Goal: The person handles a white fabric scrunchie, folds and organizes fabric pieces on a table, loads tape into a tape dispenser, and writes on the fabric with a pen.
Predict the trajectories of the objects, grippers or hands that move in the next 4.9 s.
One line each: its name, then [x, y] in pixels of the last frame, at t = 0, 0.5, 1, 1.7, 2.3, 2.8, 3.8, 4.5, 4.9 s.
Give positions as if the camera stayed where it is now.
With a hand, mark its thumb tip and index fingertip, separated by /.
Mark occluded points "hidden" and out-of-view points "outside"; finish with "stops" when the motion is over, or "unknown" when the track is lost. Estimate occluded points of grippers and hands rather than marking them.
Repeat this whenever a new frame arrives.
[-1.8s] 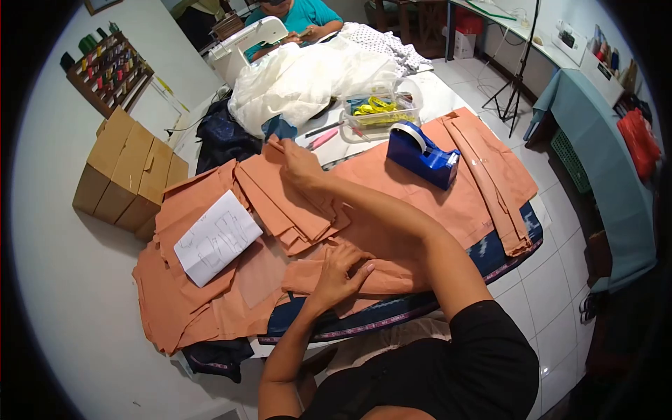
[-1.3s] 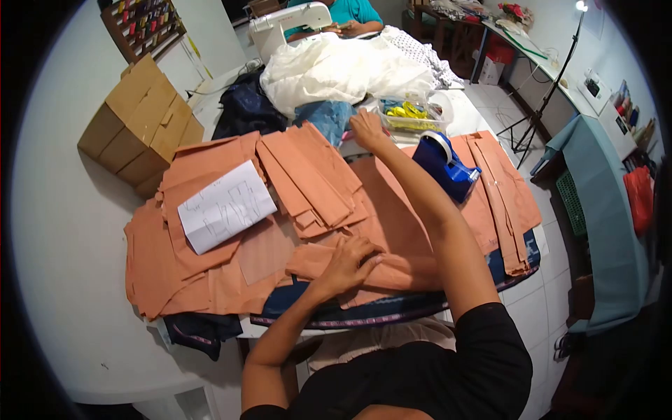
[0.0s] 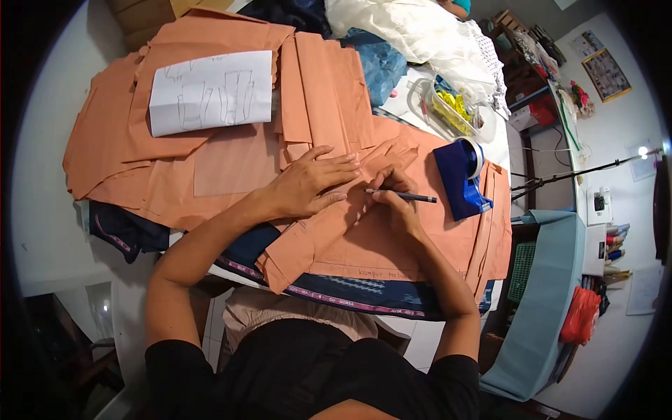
dark pen: [407, 196] [386, 201] [386, 207] [386, 202] [388, 200] [393, 197] [395, 190] [432, 178] [400, 218]
left hand: [341, 199]/[358, 174] [339, 214]/[355, 181] unknown
right hand: [374, 193]/[376, 188] [360, 198]/[367, 196] [358, 203]/[365, 202] [359, 197]/[367, 198] [365, 193]/[373, 194] [368, 192]/[377, 195] [369, 182]/[376, 184] [415, 163]/[414, 163] [373, 209]/[376, 206]

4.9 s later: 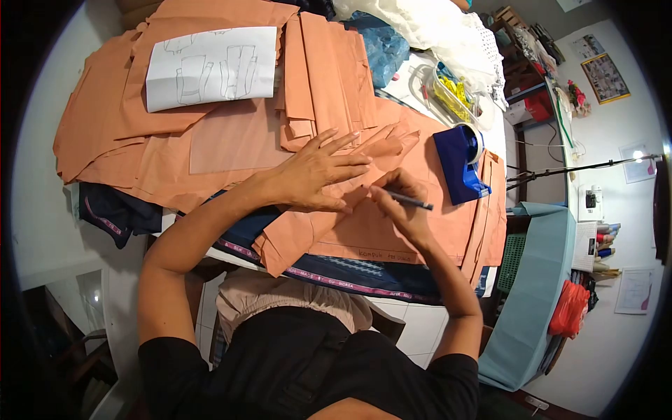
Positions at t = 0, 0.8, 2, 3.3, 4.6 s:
dark pen: [403, 198] [385, 210] [410, 197] [397, 199] [397, 198]
right hand: [376, 189]/[379, 186] [365, 202]/[367, 197] [388, 186]/[391, 178] [374, 192]/[379, 191] [374, 189]/[380, 190]

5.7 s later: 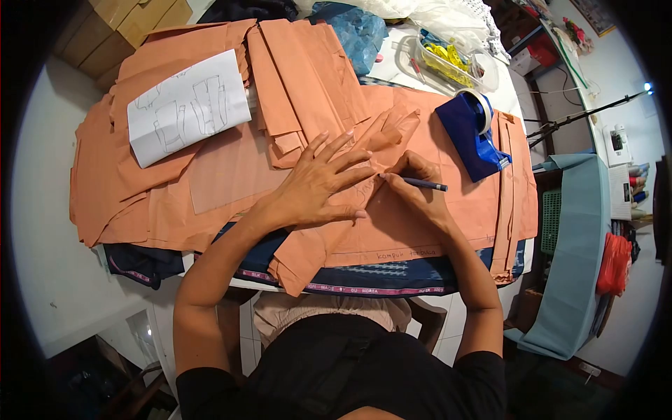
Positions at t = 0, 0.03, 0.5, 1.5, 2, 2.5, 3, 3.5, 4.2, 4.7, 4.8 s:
dark pen: [415, 182] [413, 182] [412, 185] [415, 178] [421, 177] [445, 164] [437, 171] [435, 170] [434, 119] [397, 66] [394, 66]
folded orange pattern strip: [341, 204] [341, 204] hidden hidden [339, 203] [335, 187] [336, 181] [193, 9] [192, 23] stops
right hand: [387, 177]/[394, 179] [386, 177]/[393, 179] [387, 178]/[392, 181] [391, 172]/[394, 173] [396, 170]/[403, 175] [435, 147]/[439, 149] [435, 153]/[443, 146] [441, 150]/[445, 143] [438, 143]/[444, 135] [402, 89]/[408, 78] [396, 75]/[404, 66]

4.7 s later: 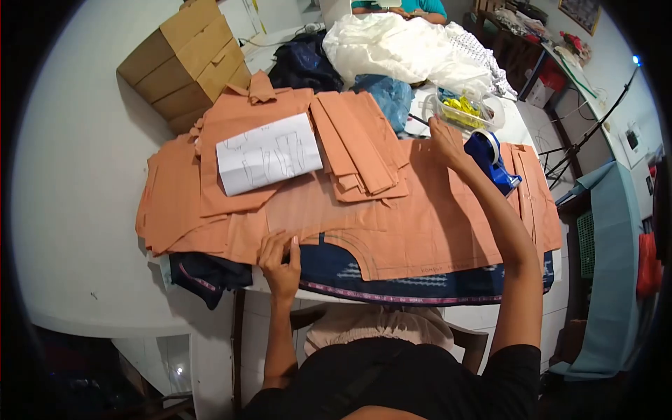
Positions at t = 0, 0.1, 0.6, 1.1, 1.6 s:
folded orange pattern strip: [355, 143] [355, 143] [353, 141] [339, 177] [421, 163]
left hand: [293, 240]/[291, 237] [291, 240]/[288, 237] [289, 239]/[287, 237] [311, 244]/[309, 239] [344, 190]/[340, 182]
right hand: [429, 140]/[432, 130] [424, 129]/[428, 121] [351, 158]/[364, 149] [377, 219]/[369, 195] [425, 188]/[432, 163]

